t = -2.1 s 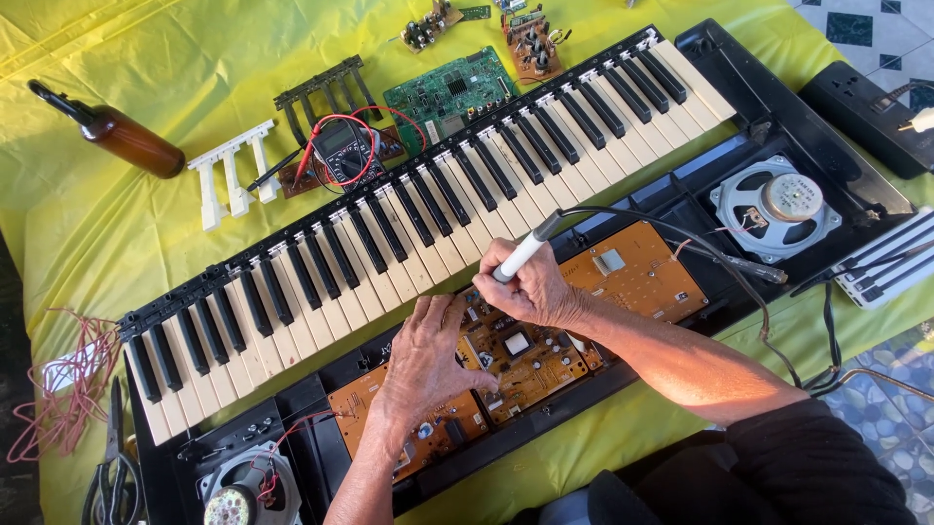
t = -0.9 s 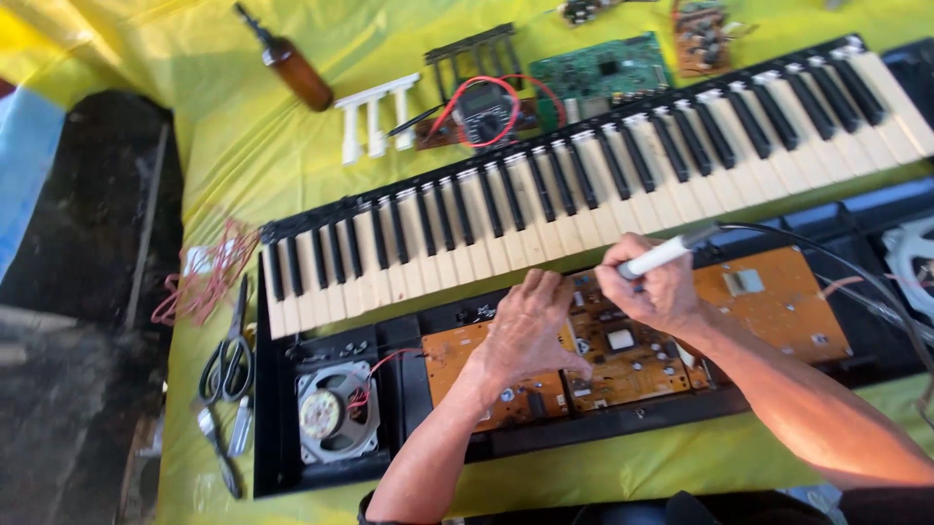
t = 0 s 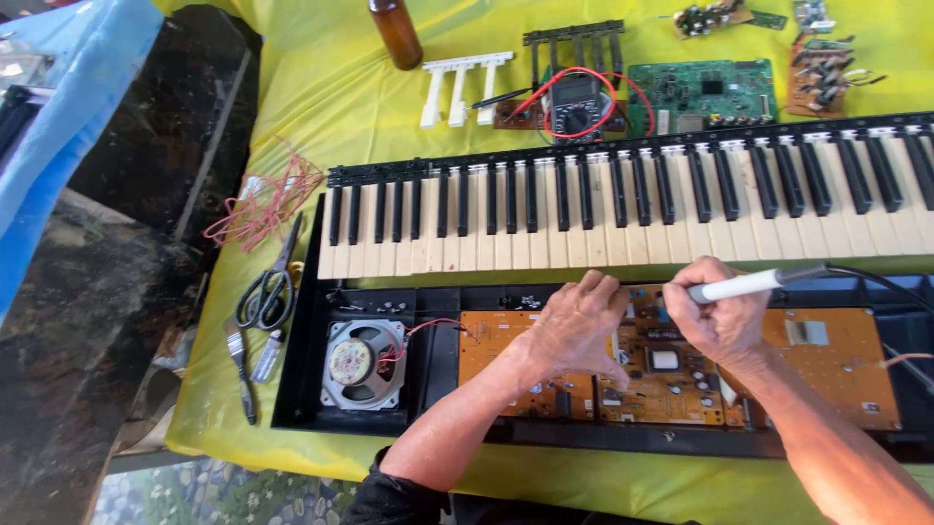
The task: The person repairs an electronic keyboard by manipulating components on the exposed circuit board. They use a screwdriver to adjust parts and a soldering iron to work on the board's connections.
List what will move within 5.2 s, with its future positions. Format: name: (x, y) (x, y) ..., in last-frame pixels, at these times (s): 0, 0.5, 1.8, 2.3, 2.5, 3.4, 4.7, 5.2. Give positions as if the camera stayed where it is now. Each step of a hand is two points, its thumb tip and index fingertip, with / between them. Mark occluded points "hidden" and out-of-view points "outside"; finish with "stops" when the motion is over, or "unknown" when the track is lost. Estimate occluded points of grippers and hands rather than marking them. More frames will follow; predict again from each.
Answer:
white corded soldering iron: (733, 287) (715, 289) (738, 276) (743, 277) (748, 277) (782, 294) (727, 275) (774, 233)
left hand: (624, 393)/(615, 300) (632, 394)/(626, 298) (642, 396)/(632, 297) (630, 392)/(635, 293) (629, 394)/(631, 293) (607, 384)/(609, 288) (630, 383)/(628, 293) (643, 394)/(631, 297)
right hand: (670, 278)/(676, 293) (658, 283)/(671, 296) (691, 271)/(701, 284) (707, 274)/(714, 293) (708, 273)/(721, 292) (737, 298)/(764, 296) (679, 294)/(700, 283) (707, 266)/(707, 261)

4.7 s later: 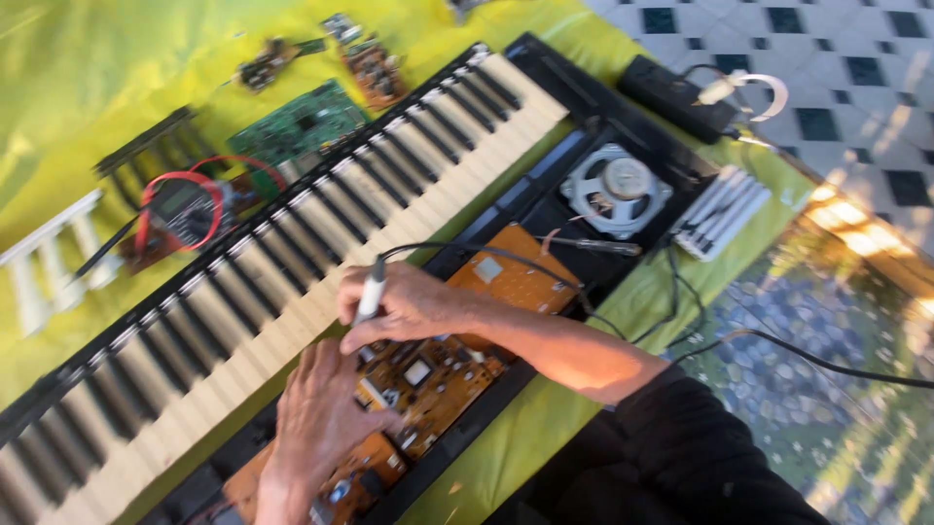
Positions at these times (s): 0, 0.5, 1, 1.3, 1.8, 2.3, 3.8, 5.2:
white corded soldering iron: (369, 299) (372, 244) (370, 263) (364, 268) (371, 259) (365, 268) (363, 289) (370, 305)
right hand: (345, 345)/(355, 321) (347, 306)/(351, 298) (352, 303)/(363, 294) (349, 309)/(355, 300) (356, 292)/(367, 289) (354, 297)/(364, 293) (349, 314)/(359, 311) (350, 325)/(363, 324)

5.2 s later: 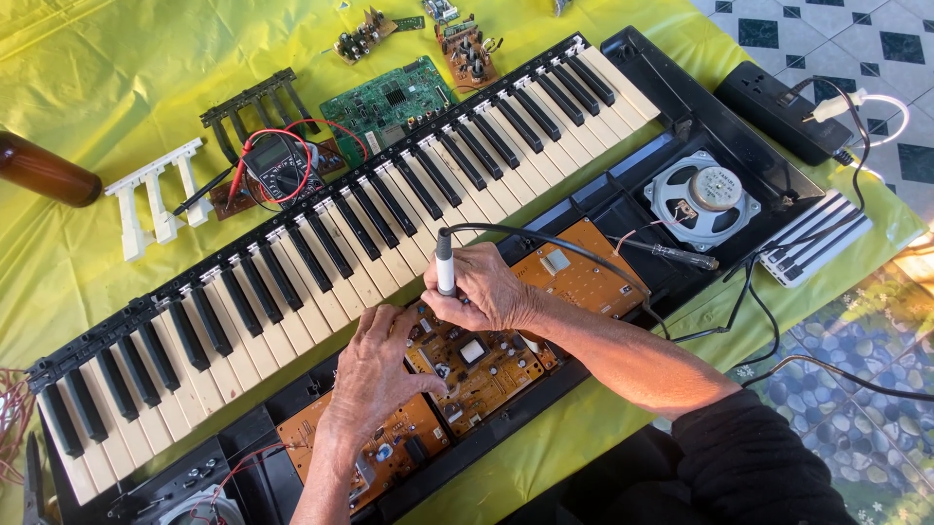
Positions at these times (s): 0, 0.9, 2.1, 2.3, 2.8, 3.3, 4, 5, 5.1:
white corded soldering iron: (445, 274) (432, 284) (440, 270) (440, 266) (430, 266) (432, 262) (458, 253) (449, 253) (448, 253)

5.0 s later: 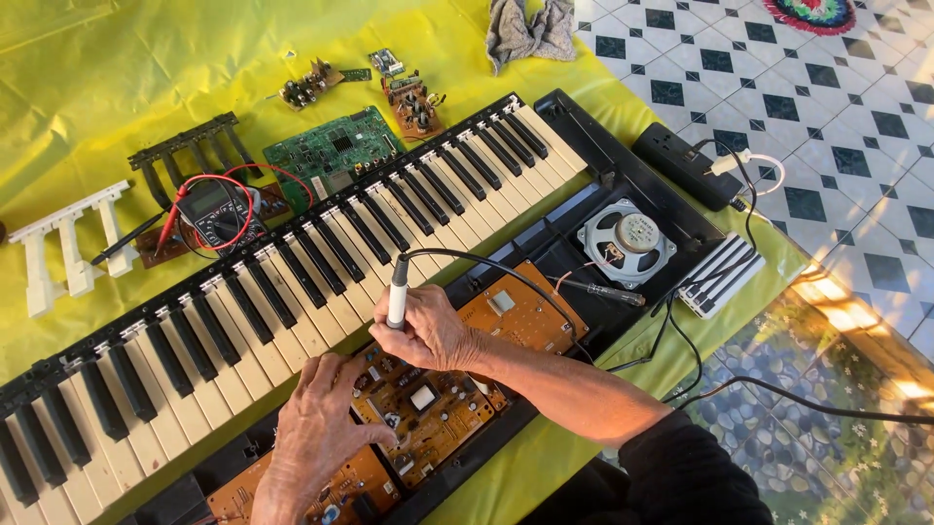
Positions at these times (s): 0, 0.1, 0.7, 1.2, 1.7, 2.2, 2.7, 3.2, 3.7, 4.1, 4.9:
left hand: (404, 441)/(362, 359) (403, 439)/(362, 357) (403, 441)/(360, 359) (406, 440)/(362, 356) (407, 439)/(363, 359) (405, 438)/(363, 359) (416, 439)/(365, 359) (418, 446)/(376, 344) stops

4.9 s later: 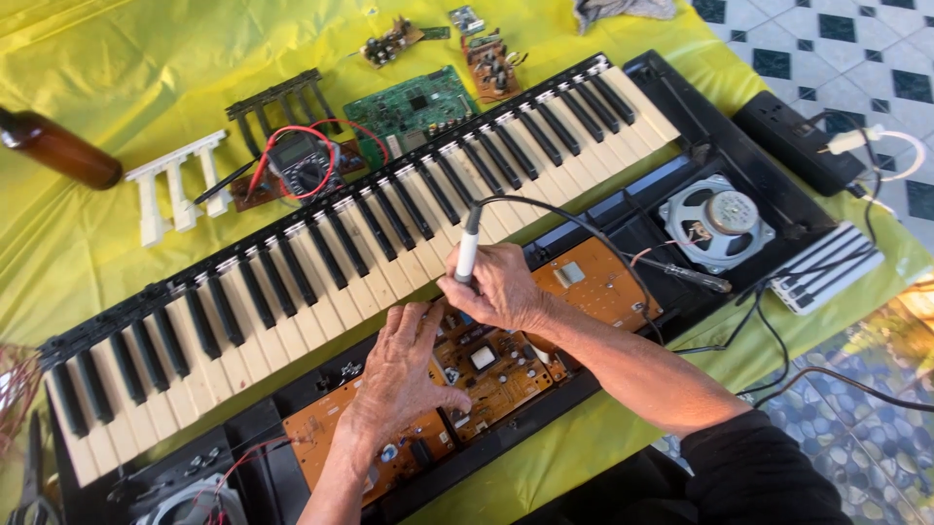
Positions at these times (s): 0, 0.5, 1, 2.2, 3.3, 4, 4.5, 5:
white corded soldering iron: (467, 255) (492, 246) (491, 246) (493, 235) (489, 219) (490, 215) (492, 218) (465, 237)
right hand: (442, 278)/(453, 277) (452, 268)/(466, 273) (448, 268)/(460, 278) (451, 262)/(462, 271) (453, 251)/(464, 262) (452, 249)/(463, 258) (453, 248)/(464, 258) (439, 280)/(446, 284)

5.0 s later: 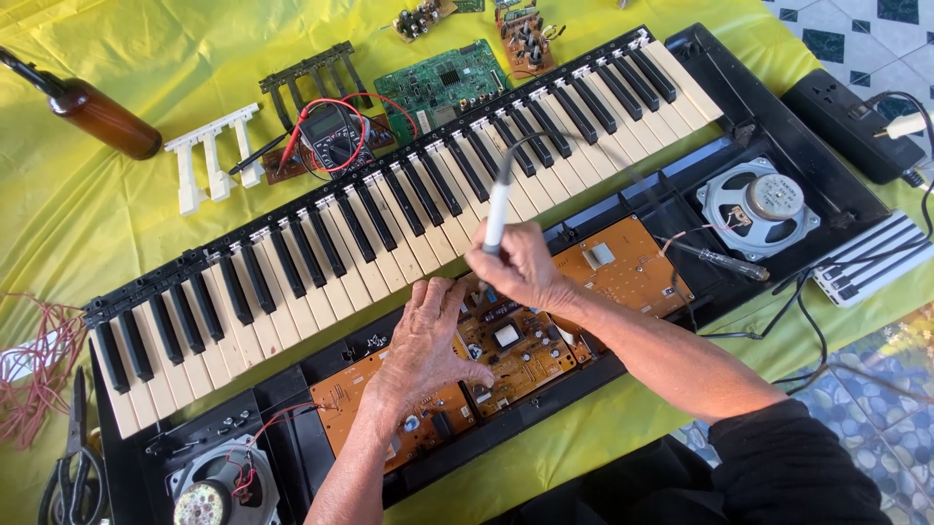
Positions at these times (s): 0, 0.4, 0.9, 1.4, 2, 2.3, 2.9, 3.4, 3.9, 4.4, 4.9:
white corded soldering iron: (498, 214) (528, 202) (524, 199) (522, 198) (510, 215) (518, 212) (509, 223) (501, 221) (507, 222) stops
right hand: (469, 256)/(475, 261) (484, 231)/(496, 241) (484, 229)/(496, 239) (483, 229)/(493, 238) (479, 240)/(489, 245) (485, 235)/(495, 242) (483, 245)/(492, 250) (481, 248)/(492, 253) (481, 246)/(491, 250) (481, 246)/(495, 251) (485, 243)/(504, 251)

